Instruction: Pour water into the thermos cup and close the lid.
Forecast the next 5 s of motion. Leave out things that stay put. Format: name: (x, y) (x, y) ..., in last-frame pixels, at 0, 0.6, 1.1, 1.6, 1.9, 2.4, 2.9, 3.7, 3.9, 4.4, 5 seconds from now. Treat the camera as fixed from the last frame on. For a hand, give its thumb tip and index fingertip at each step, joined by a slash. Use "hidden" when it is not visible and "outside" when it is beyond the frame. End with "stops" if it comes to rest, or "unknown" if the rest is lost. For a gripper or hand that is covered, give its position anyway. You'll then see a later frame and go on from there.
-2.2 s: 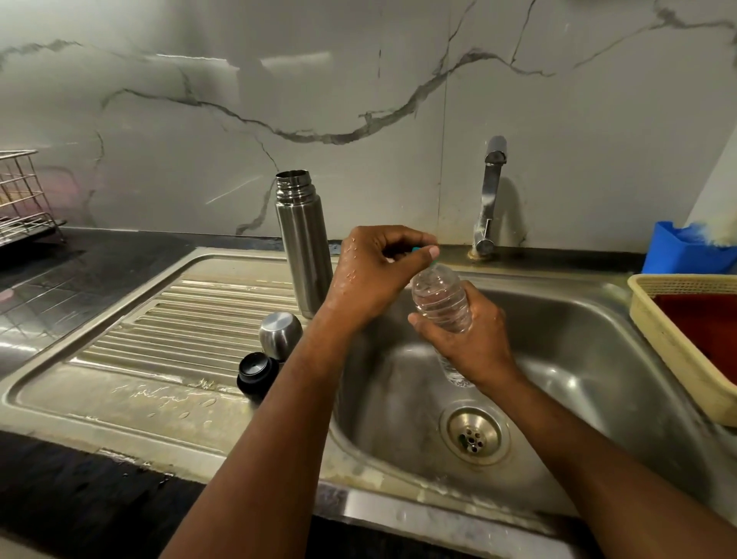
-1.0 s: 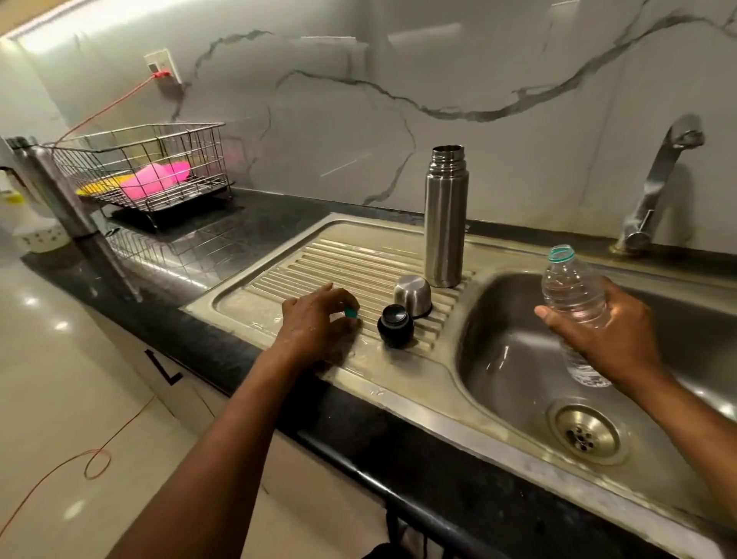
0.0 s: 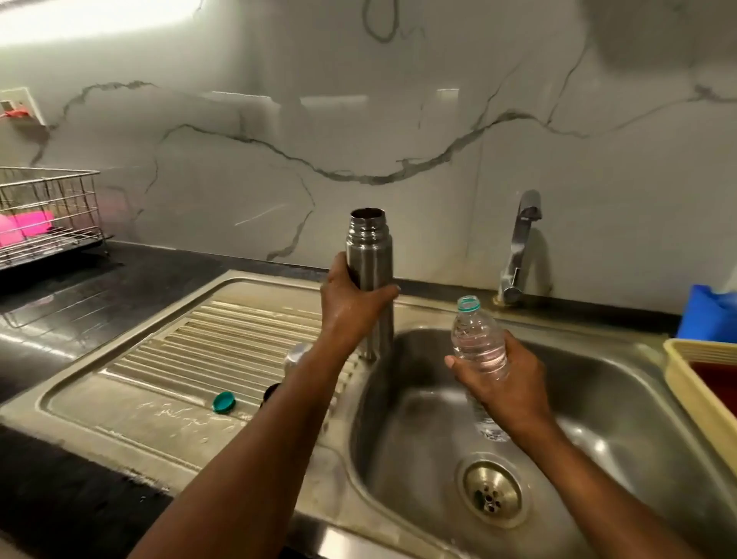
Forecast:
clear plastic water bottle: (481, 367) (581, 324) (572, 269) (569, 237) (562, 229) (554, 225) (545, 219) (541, 216) (542, 213) (539, 208) (526, 211)
steel thermos flask: (371, 284) (444, 373) (450, 364) stops
left hand: (397, 290)/(364, 260) (463, 398)/(449, 341) (473, 388)/(455, 331) (477, 389)/(456, 333) (477, 388)/(458, 332) (477, 387)/(458, 334) (477, 388)/(458, 331) (477, 387)/(458, 332) (476, 386)/(458, 333) (475, 384)/(455, 330) (474, 381)/(451, 327)
right hand: (447, 365)/(470, 338) (560, 350)/(556, 292) (572, 272)/(538, 240) (570, 263)/(531, 223) (554, 245)/(519, 213) (539, 241)/(505, 213) (533, 236)/(496, 212) (530, 231)/(494, 211) (531, 228)/(495, 207) (527, 219)/(494, 203) (516, 221)/(485, 208)

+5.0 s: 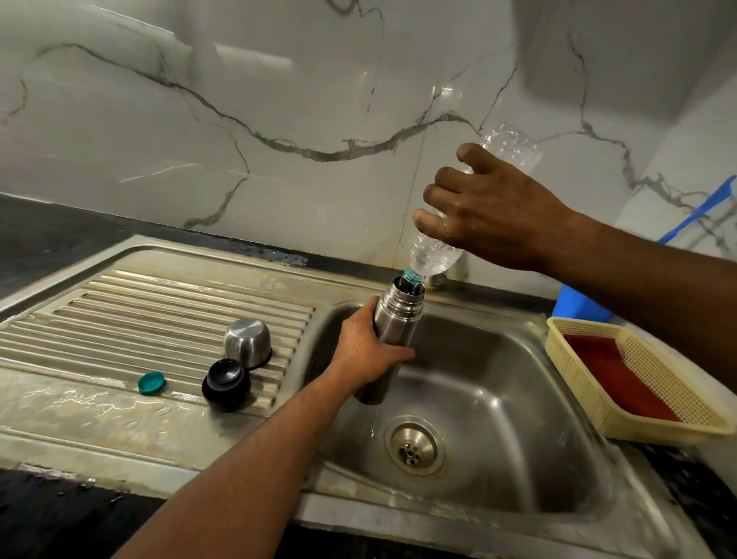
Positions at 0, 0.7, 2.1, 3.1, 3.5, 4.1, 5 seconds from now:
clear plastic water bottle: (471, 206) (480, 194) (420, 336) (397, 346) (394, 344) (400, 328) (404, 333)
teal bottle cap: (151, 383) (151, 383) hidden (158, 383) (190, 320) (377, 272) (389, 282)
steel thermos flask: (390, 339) (388, 331) (281, 260) stops
left hand: (411, 353)/(392, 305) (410, 345)/(390, 297) (308, 261)/(282, 229) (152, 395)/(155, 368) (198, 330)/(193, 302) (376, 280)/(368, 268) (391, 288)/(387, 275)
right hand: (462, 214)/(438, 199) (468, 199)/(447, 182) (391, 337)/(411, 324) (369, 346)/(388, 329) (365, 347)/(384, 328) (371, 338)/(391, 316) (376, 340)/(397, 324)

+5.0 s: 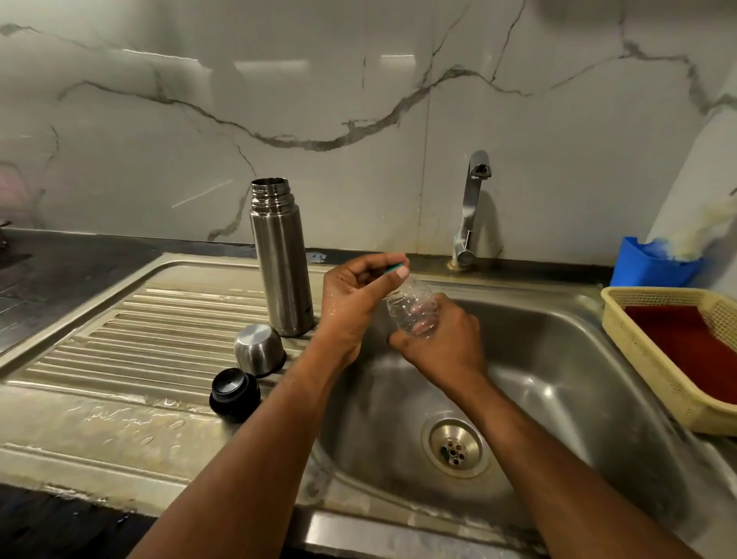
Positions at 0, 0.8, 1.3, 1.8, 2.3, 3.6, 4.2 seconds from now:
clear plastic water bottle: (419, 325) (417, 353) (411, 286) (378, 214) (373, 218) (340, 220) (340, 220)
teal bottle cap: (395, 270) (397, 280) (411, 218) (382, 162) (373, 170) (343, 163) (343, 163)
black thermos stopper: (234, 394) (234, 394) (234, 394) (234, 394) (234, 394) (231, 392) (300, 229)
left hand: (399, 276)/(396, 262) (394, 275)/(404, 276) (392, 282)/(391, 265) (361, 221)/(365, 205) (366, 233)/(355, 213) (200, 439)/(180, 380) (215, 400)/(186, 375)
right hand: (390, 335)/(414, 315) (389, 352)/(394, 328) (399, 295)/(424, 267) (374, 220)/(396, 210) (373, 236)/(393, 218) (199, 431)/(216, 360) (264, 246)/(279, 215)

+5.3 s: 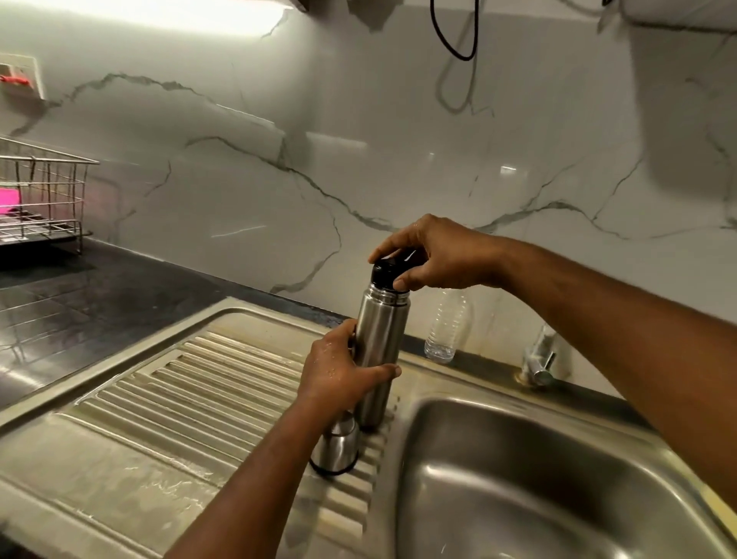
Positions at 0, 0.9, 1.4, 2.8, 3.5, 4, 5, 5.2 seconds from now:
steel thermos cup lid: (335, 445) (335, 445) (335, 445) (335, 445) (339, 443) (402, 249) (387, 280) (388, 280)
left hand: (401, 368)/(374, 330) (398, 370)/(372, 330) (397, 370)/(375, 329) (385, 369)/(360, 320) (363, 375)/(363, 343) (365, 382)/(365, 343) (391, 377)/(374, 328) (391, 377)/(375, 329)
right hand: (398, 284)/(372, 257) (385, 289)/(365, 260) (376, 279)/(364, 253) (387, 257)/(430, 246) (316, 451)/(338, 411) (395, 247)/(401, 218) (371, 285)/(385, 255) (383, 280)/(373, 254)

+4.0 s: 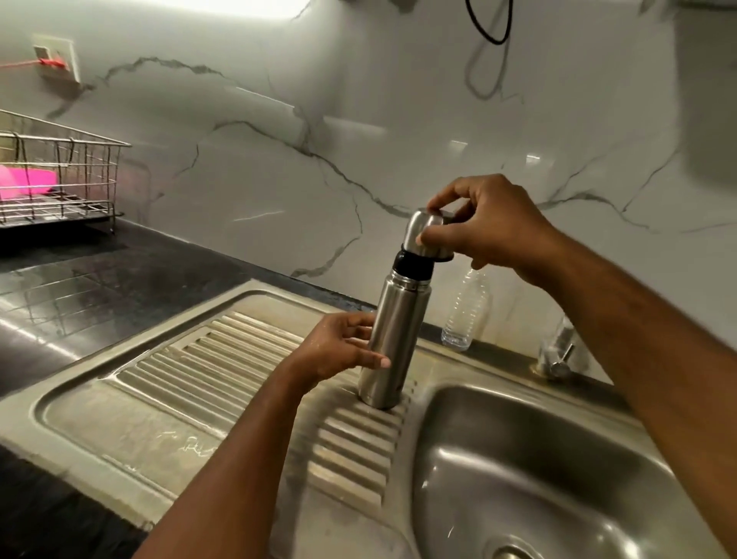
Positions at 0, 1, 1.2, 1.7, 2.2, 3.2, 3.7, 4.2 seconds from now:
steel thermos flask: (395, 337) (396, 334) (396, 334) (395, 334) (395, 335) (395, 331) (392, 287) (385, 295)
steel thermos cup lid: (427, 235) (410, 266) (412, 266) (410, 266) (411, 269) (412, 262) (405, 228) (397, 239)
left hand: (385, 363)/(386, 327) (410, 359)/(395, 312) (410, 359)/(396, 313) (408, 360)/(395, 315) (410, 361)/(393, 314) (386, 381)/(382, 341) (381, 332)/(382, 298) (376, 338)/(374, 306)
right hand: (422, 233)/(428, 204) (395, 270)/(409, 241) (407, 266)/(397, 240) (403, 270)/(403, 244) (376, 254)/(426, 241) (380, 338)/(407, 304) (379, 292)/(399, 267) (372, 300)/(392, 279)

